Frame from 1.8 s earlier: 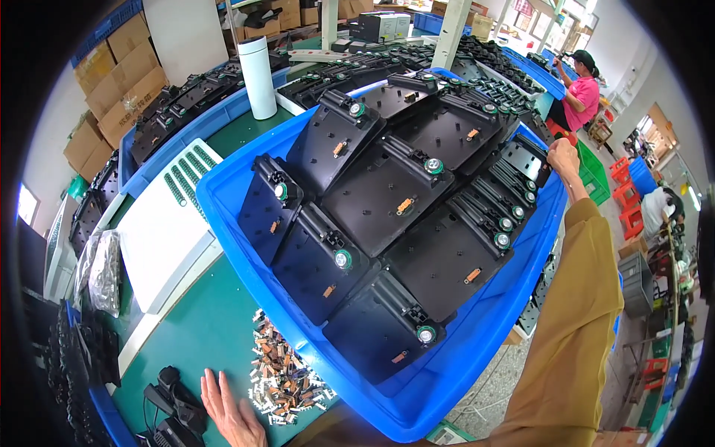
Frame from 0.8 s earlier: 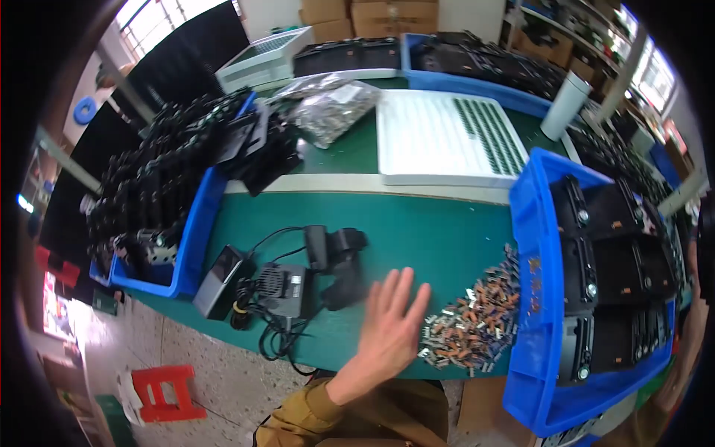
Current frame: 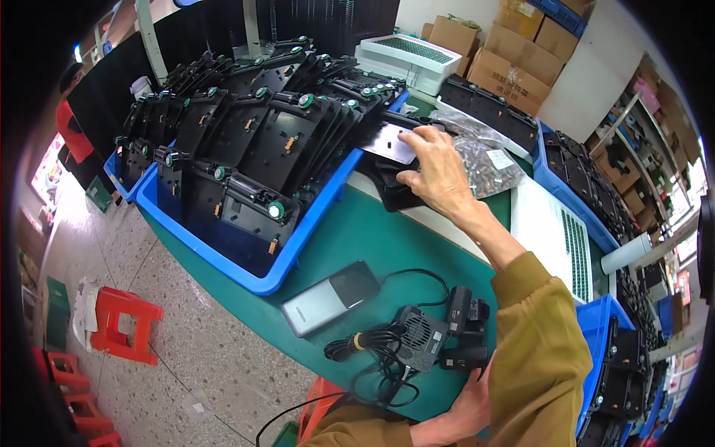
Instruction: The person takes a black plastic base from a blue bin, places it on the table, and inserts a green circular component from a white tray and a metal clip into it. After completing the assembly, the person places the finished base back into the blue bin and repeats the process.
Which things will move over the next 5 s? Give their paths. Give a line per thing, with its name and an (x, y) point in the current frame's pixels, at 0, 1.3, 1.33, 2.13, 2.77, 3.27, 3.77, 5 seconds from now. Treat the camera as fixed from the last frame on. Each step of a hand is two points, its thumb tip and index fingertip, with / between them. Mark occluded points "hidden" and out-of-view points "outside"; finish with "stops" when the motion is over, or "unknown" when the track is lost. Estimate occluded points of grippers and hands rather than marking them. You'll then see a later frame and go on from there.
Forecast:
black plastic base: (390, 142) (523, 323) (520, 325) (514, 324) stops
green circular component: hidden hidden hidden hidden hidden (568, 240) (539, 297) (549, 288)
left hand: (491, 401)/(506, 377) (489, 384)/(502, 378) (489, 384)/(502, 377) (482, 390)/(494, 363) (481, 396)/(493, 366) unknown
right hand: (407, 171)/(408, 137) (542, 354)/(541, 344) (536, 357)/(535, 348) (574, 255)/(571, 248) (567, 250)/(567, 247) (568, 243)/(570, 240) (542, 302)/(538, 292) (549, 293)/(549, 284)

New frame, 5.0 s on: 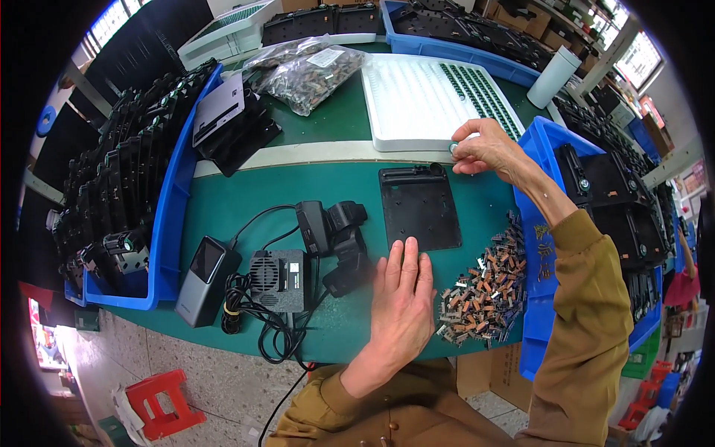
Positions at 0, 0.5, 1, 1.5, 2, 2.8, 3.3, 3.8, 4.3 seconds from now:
green circular component: (454, 148) (451, 150) (447, 154) (443, 158) (471, 286) (441, 164) (439, 170) (435, 170) (432, 168)
right hand: (455, 152)/(454, 143) (456, 157)/(452, 146) (455, 150)/(450, 141) (450, 175)/(438, 153) (451, 280)/(426, 251) (445, 172)/(439, 159) (449, 170)/(438, 157) stops

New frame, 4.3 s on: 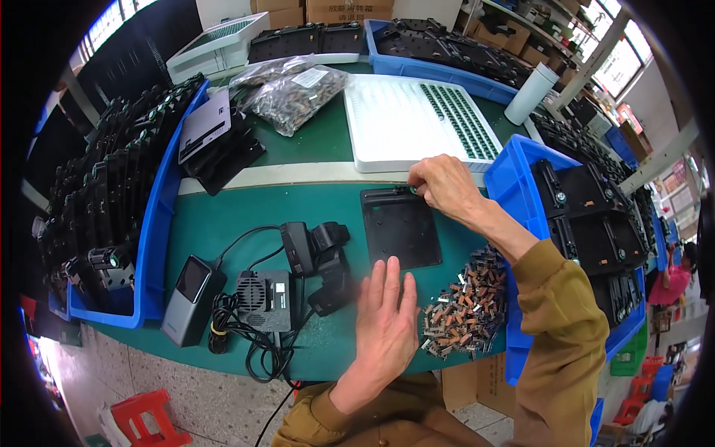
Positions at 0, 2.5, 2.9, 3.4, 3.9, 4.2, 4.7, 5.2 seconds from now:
black plastic base: (401, 228) (401, 228) (401, 228) (401, 228) (401, 228) (402, 228) (497, 196) (651, 281)
copper and metal clip: hidden (443, 227) (433, 217) (431, 221) (430, 222) (429, 222) (522, 202) (653, 302)
right hand: (431, 186)/(419, 181) (455, 231)/(445, 225) (439, 221)/(436, 215) (435, 229)/(436, 220) (434, 200)/(431, 182) (420, 201)/(406, 182) (531, 173)/(526, 147) (659, 292)/(664, 279)

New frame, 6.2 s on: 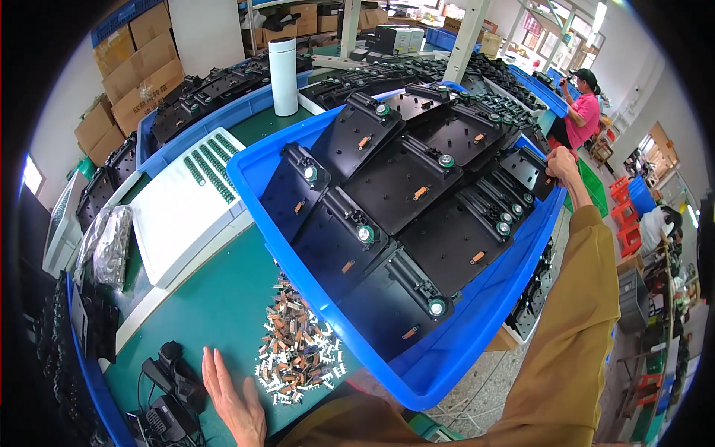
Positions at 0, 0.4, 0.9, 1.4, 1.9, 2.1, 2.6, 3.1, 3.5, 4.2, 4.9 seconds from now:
black plastic base: (78, 316) (78, 316) (78, 316) (78, 316) (78, 316) (78, 316) (86, 330) (175, 327) (176, 300) (216, 303) (213, 308)
left hand: (246, 380)/(215, 353) (245, 380)/(215, 354) (245, 386)/(220, 357) (266, 373)/(239, 346) (278, 368)/(250, 340) (286, 360)/(257, 335) (285, 365)/(251, 339) (258, 367)/(208, 349) (258, 372)/(198, 351) (268, 368)/(233, 342) (278, 374)/(252, 350)
right hand: (548, 165)/(548, 161) (541, 166)/(540, 163) (541, 154)/(541, 144) (361, 99)/(334, 66) (115, 336)/(106, 315) (88, 310)/(95, 291) (94, 297)/(92, 283) (191, 254)/(195, 259) (211, 250)/(213, 247) (235, 259)/(234, 255) (224, 166)/(218, 166)

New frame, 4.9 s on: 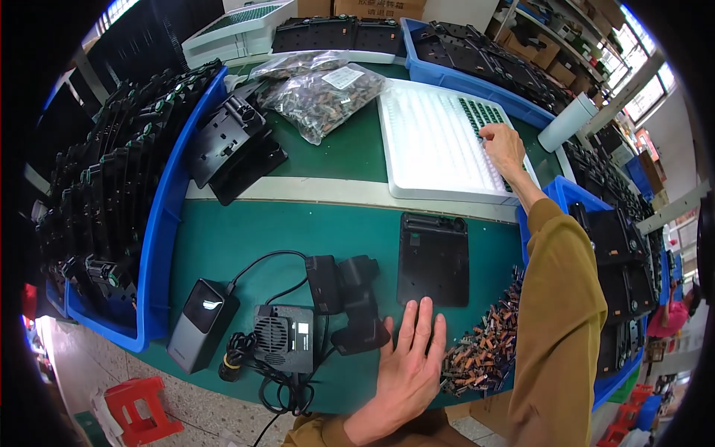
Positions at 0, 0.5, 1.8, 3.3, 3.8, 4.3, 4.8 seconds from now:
left hand: (436, 354)/(437, 321) (436, 355)/(438, 322) (436, 345)/(431, 311) (432, 354)/(429, 318) (429, 347)/(429, 310) (427, 343)/(424, 309) (430, 342)/(430, 307)
right hand: (488, 141)/(481, 135) (486, 135)/(485, 129) (460, 223)/(456, 210) (464, 227)/(458, 212) (459, 221)/(452, 207) (481, 272)/(472, 258) (486, 308)/(480, 301)

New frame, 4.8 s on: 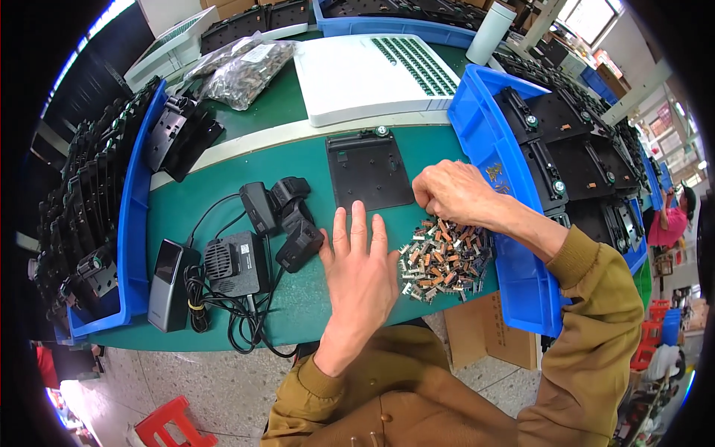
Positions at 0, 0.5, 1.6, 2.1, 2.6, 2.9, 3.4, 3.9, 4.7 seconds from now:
copper and metal clip: hidden hidden hidden (415, 215) (411, 208) (404, 185) (394, 173) (392, 174) (407, 161)
right hand: (441, 211)/(433, 206) (436, 268)/(424, 253) (434, 265)/(435, 255) (419, 207)/(412, 204) (413, 207)/(406, 199) (406, 184)/(404, 181) (396, 172)/(397, 167) (396, 170)/(399, 166) (407, 161)/(415, 170)

